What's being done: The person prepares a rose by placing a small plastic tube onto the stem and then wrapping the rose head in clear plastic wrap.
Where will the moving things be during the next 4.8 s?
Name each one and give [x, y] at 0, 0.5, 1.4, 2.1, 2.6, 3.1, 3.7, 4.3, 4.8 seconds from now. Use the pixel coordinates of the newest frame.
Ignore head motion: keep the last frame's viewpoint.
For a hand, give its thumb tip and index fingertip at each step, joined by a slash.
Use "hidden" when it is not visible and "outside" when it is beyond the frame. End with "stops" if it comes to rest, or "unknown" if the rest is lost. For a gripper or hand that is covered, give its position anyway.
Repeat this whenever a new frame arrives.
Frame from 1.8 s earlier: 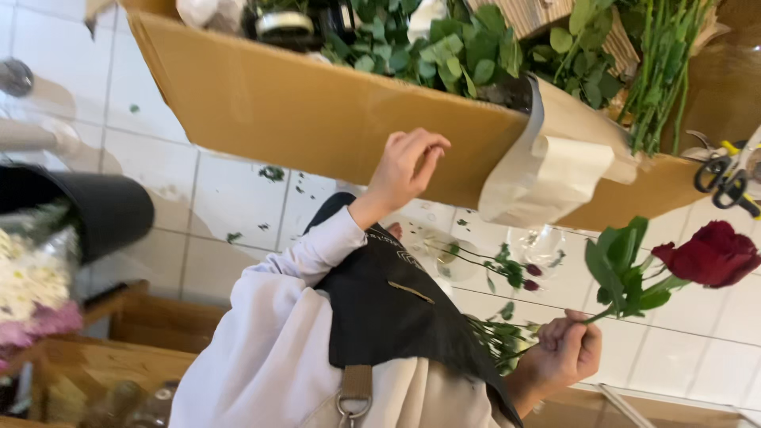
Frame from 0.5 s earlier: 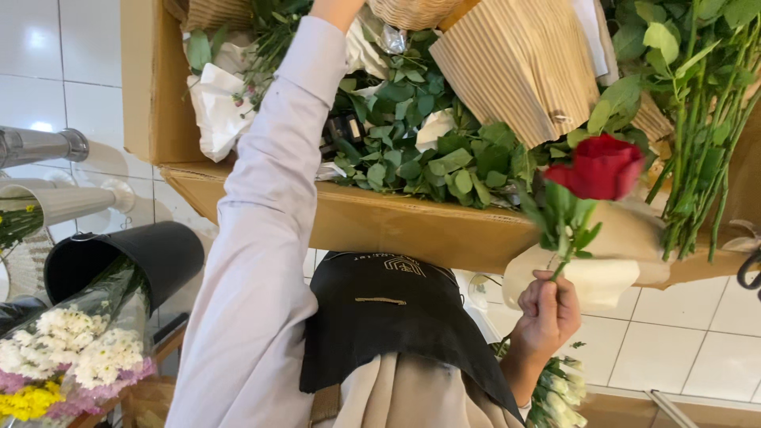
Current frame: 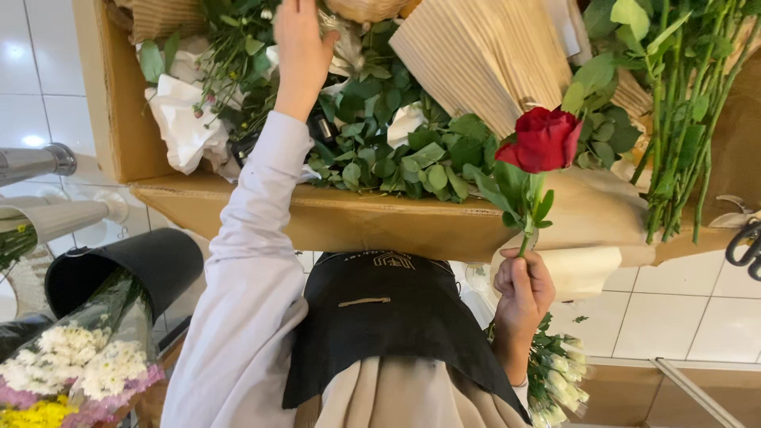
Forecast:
long-stemmed red rose: [531, 190] [600, 253] [434, 226] [700, 281] [688, 276] [632, 298] [611, 359] [652, 338] [530, 224]
small clear plastic sleeve: hidden hidden [402, 291] [605, 316] [598, 301] [550, 310] [529, 356] [541, 346] [487, 258]
large crumpled clear plastic wrap: hidden hidden hidden hidden [472, 166] [430, 144] [519, 144] [479, 156] hidden
left hand: [334, 26]/outside [321, 57]/[315, 58] [404, 285]/[404, 269] [472, 162]/[487, 148] [444, 134]/[413, 150] [356, 105]/[356, 122] [482, 165]/[497, 154] [516, 203]/[497, 201] [467, 292]/[476, 265]
right hand: [519, 261]/[504, 256] [545, 311]/[533, 300] [402, 306]/[427, 315] [594, 319]/[612, 346] [589, 308]/[607, 334] [547, 318]/[561, 348] [528, 360]/[529, 386] [546, 349]/[546, 370] [472, 273]/[500, 298]

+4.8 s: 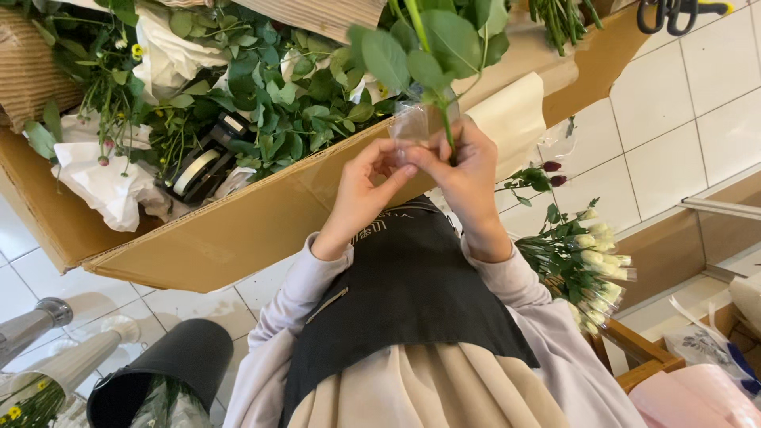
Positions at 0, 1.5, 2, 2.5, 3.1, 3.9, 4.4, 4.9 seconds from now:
long-stemmed red rose: [430, 65] [425, 50] [451, 64] [453, 82] [449, 94] [438, 115] [377, 119] [331, 86]
small clear plastic sleeve: [416, 125] [401, 148] [406, 160] [407, 165] [427, 170] [408, 170] [395, 188] [357, 184]
left hand: [419, 169]/[412, 139] [370, 178]/[370, 175] [403, 177]/[402, 156] [389, 181]/[391, 167] [421, 211]/[411, 186] [403, 207]/[395, 202] [383, 209]/[380, 222] [340, 218]/[341, 230]
right hand: [412, 147]/[448, 154] [403, 146]/[444, 159] [406, 157]/[454, 171] [414, 162]/[455, 181] [427, 169]/[450, 186] [406, 195]/[451, 212] [416, 198]/[427, 217] [384, 179]/[384, 182]

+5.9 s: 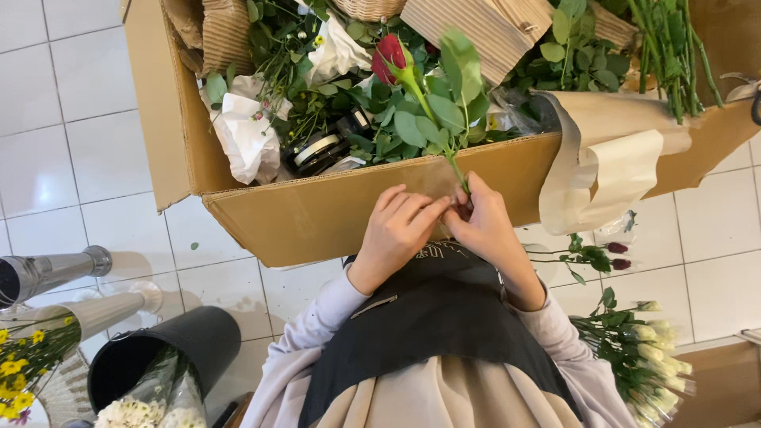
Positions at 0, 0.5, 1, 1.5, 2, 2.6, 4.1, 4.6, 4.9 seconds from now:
long-stemmed red rose: [430, 113] [424, 118] [484, 86] [579, 70] [475, 211] [453, 197] [437, 250] stops
small clear plastic sleeve: [438, 188] [430, 187] [435, 184] [436, 165] [393, 208] [397, 227] [411, 269] [410, 278] [417, 279]
left hand: [435, 209]/[444, 201] [422, 209]/[416, 217] [383, 165]/[389, 167] [384, 145]/[390, 145] [400, 157]/[390, 159] [409, 201]/[414, 177] [419, 252]/[429, 238] [405, 254]/[420, 242] [412, 270]/[424, 248]
right hand: [449, 210]/[462, 204] [441, 210]/[455, 204] [473, 173]/[491, 163] [562, 163]/[551, 160] [548, 230]/[535, 222] [525, 204]/[516, 194] [420, 260]/[424, 256] stops

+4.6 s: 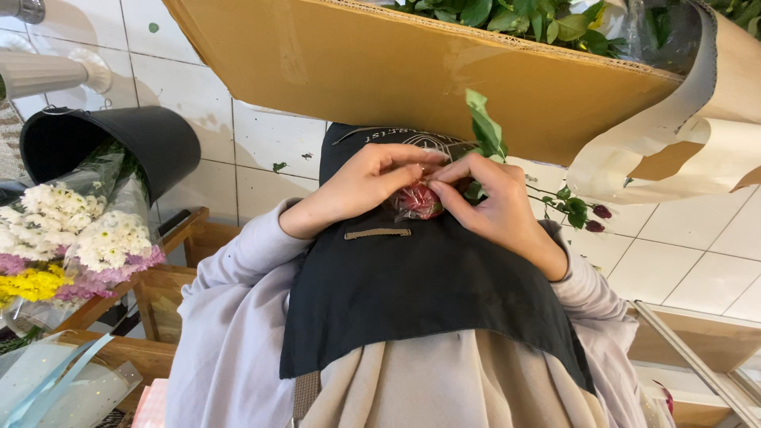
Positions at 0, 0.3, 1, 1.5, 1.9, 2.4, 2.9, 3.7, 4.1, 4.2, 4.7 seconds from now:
long-stemmed red rose: [458, 181] [462, 185] [461, 186] [472, 178] [470, 173] [484, 137] [485, 107] [459, 109] [380, 96] [369, 103] [330, 107]
small clear plastic sleeve: [416, 200] [424, 205] [428, 207] [433, 214] [438, 205] [450, 145] [436, 115] [394, 120] [315, 105] [303, 112] [265, 129]
left hand: [421, 168]/[446, 159] [421, 190]/[446, 168] [429, 191]/[455, 174] [430, 205]/[460, 187] [430, 200]/[452, 187] [455, 197]/[472, 119] [472, 143]/[459, 84] [430, 136]/[407, 86] [344, 109]/[317, 80] [330, 116]/[303, 88] [290, 140]/[254, 116]
right hand: [434, 182]/[440, 183] [436, 184]/[444, 186] [434, 185]/[463, 144] [447, 201]/[447, 199] [459, 210]/[453, 211] [468, 159]/[479, 142] [483, 131]/[490, 130] [419, 153]/[414, 158] [485, 43]/[481, 60] outside outside

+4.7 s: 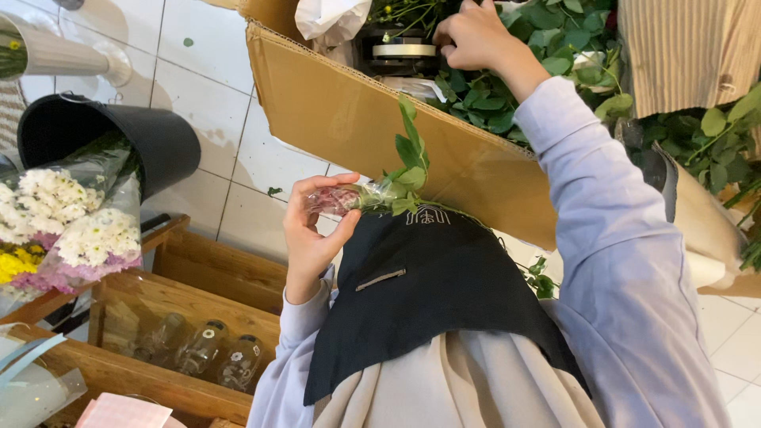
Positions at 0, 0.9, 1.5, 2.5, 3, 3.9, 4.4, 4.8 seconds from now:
long-stemmed red rose: [398, 193] [405, 194] [409, 205] [414, 215] [412, 208] [647, 197] [662, 184] [652, 207]
small clear plastic sleeve: [341, 199] [348, 201] [352, 209] [356, 214] [356, 203] [651, 167] [653, 152] [615, 193]
piece of clear tape: hidden [463, 48] [471, 46] [482, 42] [507, 28] [740, 153] outside [632, 209]
left hand: [358, 210]/[336, 187] [365, 211]/[345, 187] [366, 219]/[347, 197] [371, 225]/[355, 203] [373, 213]/[355, 192] [657, 191]/[666, 170] [667, 177]/[673, 151] [617, 219]/[642, 183]
right hand: [452, 49]/[440, 51] [483, 50]/[486, 50] [477, 46]/[494, 47] [488, 47]/[500, 39] [511, 36]/[517, 23] [755, 164]/[751, 156] outside [630, 219]/[646, 202]

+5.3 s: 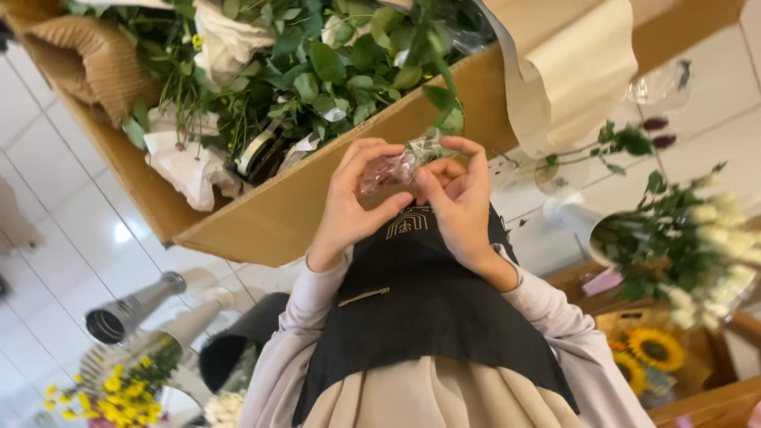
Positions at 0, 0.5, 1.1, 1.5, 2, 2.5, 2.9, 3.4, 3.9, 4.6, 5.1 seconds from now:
long-stemmed red rose: [430, 143] [474, 180] [595, 251] [709, 224] outside outside outside outside [747, 289] [690, 290] [657, 286]
small clear plastic sleeve: [395, 169] [421, 186] [618, 285] [731, 265] outside outside outside outside [708, 238] [670, 236] [645, 236]
left hand: [419, 196]/[402, 149] [431, 189]/[421, 175] [628, 299]/[598, 248] outside outside outside outside outside [739, 265]/[709, 245] [720, 269]/[718, 240] [680, 265]/[678, 250]
right hand: [419, 173]/[443, 138] [452, 207]/[473, 211] [589, 252]/[589, 243] [671, 273]/[665, 268] [743, 313]/[730, 300] outside outside outside [749, 312]/[757, 306] [675, 297]/[681, 296] [655, 302]/[660, 295]

